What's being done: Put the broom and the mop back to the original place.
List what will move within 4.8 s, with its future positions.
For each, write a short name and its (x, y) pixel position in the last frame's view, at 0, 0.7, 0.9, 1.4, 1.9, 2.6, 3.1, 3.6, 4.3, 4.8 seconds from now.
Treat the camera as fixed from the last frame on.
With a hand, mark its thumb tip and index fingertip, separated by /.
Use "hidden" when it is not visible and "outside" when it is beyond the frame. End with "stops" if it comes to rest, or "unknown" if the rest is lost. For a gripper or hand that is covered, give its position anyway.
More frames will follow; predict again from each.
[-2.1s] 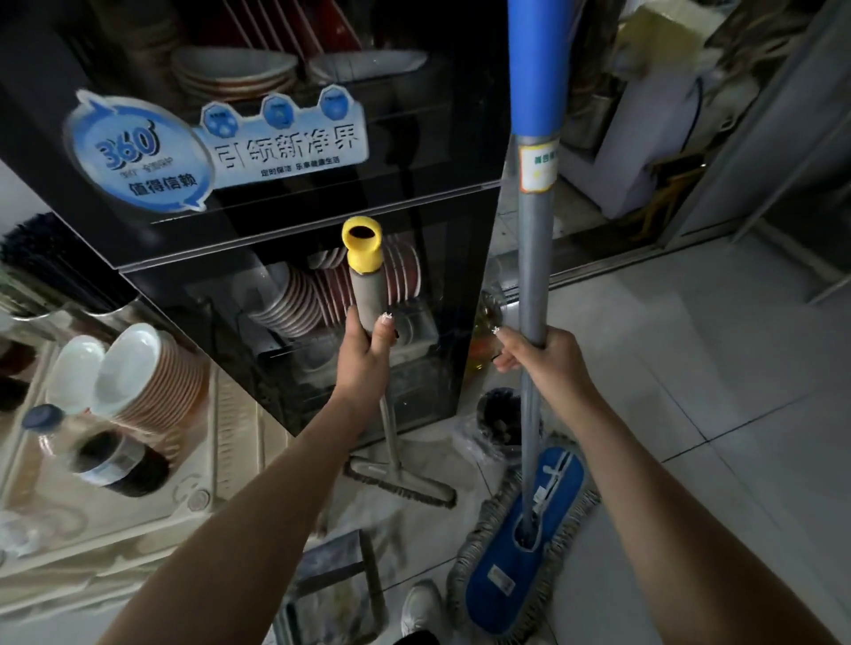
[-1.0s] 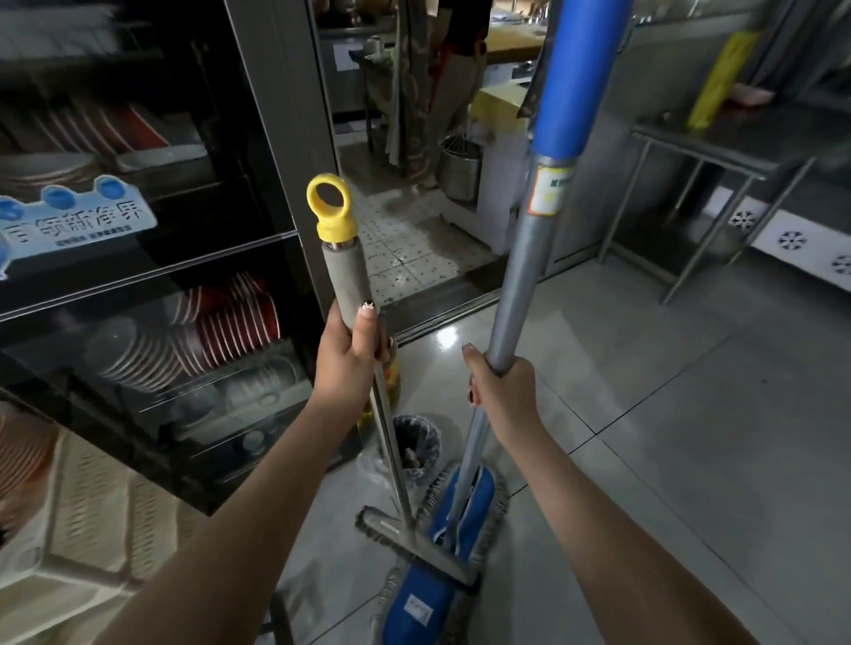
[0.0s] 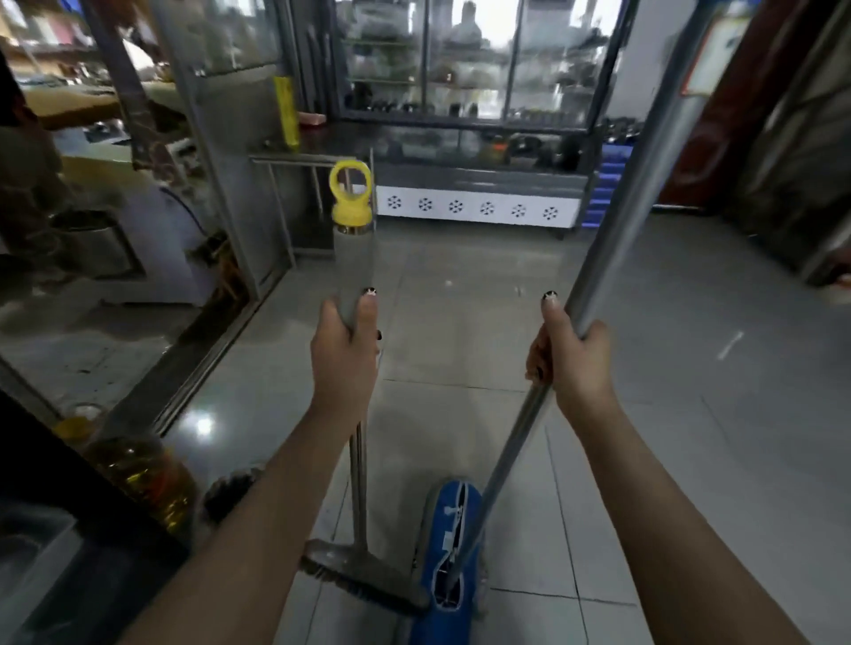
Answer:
grey broom with yellow loop: (356, 419) outside outside outside outside outside outside outside outside outside
blue flat mop with long pole: (577, 317) outside outside hidden hidden outside outside outside outside outside
left hand: (368, 293)/(367, 312) outside outside outside outside outside outside outside outside outside
right hand: (541, 293)/(551, 345) outside outside unknown

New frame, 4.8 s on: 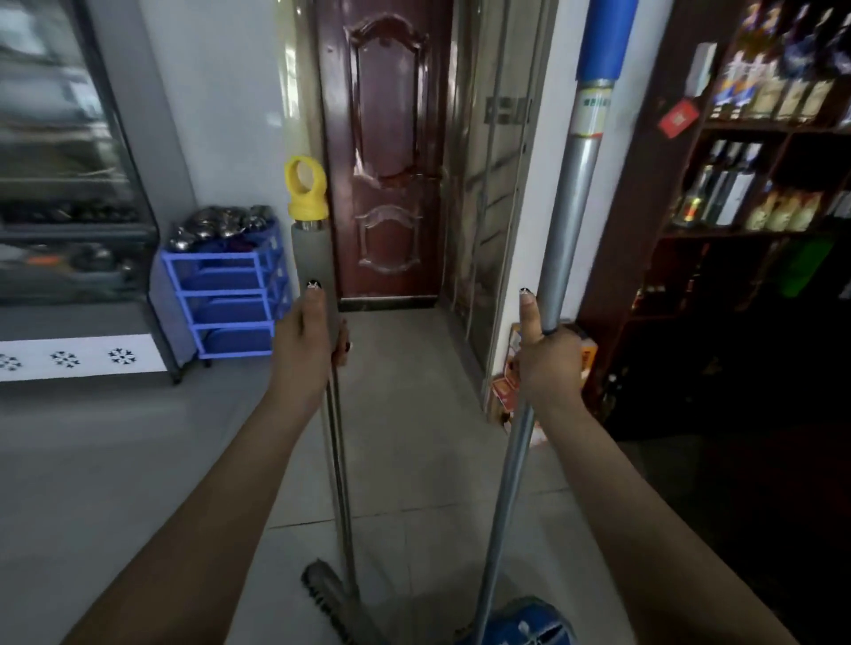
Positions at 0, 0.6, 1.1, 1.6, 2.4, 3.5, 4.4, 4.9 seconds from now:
grey broom with yellow loop: (334, 419) (329, 273) (331, 233) (309, 199) (294, 179) (275, 179) (263, 178) (263, 181)
blue flat mop with long pole: (547, 323) (454, 222) (412, 196) (370, 174) (328, 157) (275, 162) (264, 173) (264, 178)
left hand: (306, 284)/(340, 327) (307, 201)/(324, 230) (315, 181)/(326, 199) (292, 156)/(301, 172) (281, 148)/(289, 162) (260, 158)/(267, 170) (249, 160)/(252, 171) (249, 164)/(254, 173)
right hand: (517, 293)/(519, 344) (439, 203)/(438, 234) (399, 186)/(400, 205) (359, 164)/(362, 182) (320, 150)/(324, 164) (268, 158)/(275, 168) (259, 167)/(260, 177) (257, 175)/(260, 180)

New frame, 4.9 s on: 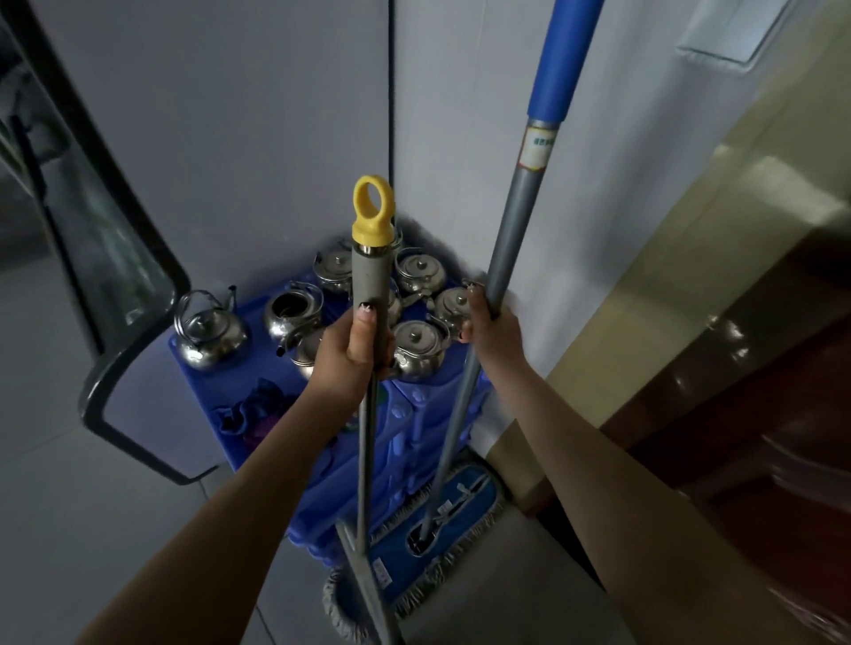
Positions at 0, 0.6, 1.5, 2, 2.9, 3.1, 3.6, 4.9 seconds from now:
grey broom with yellow loop: (368, 419) (502, 396) (565, 399) (566, 431) (596, 469) (595, 476) (568, 471) (573, 458)
blue flat mop with long pole: (493, 299) (632, 317) (631, 325) (614, 367) stops
left hand: (369, 300)/(385, 339) (521, 305)/(513, 341) (581, 309)/(584, 339) (605, 342)/(599, 365) (639, 422)/(630, 435) (638, 443)/(616, 450) (596, 440)/(587, 453) (590, 430)/(581, 435)
right hand: (469, 288)/(467, 309) (599, 306)/(607, 329) (611, 321)/(615, 354) (552, 445)/(554, 437) (567, 467)/(586, 488) (567, 475)/(584, 494) (550, 471)/(550, 478) (562, 452)/(571, 460)

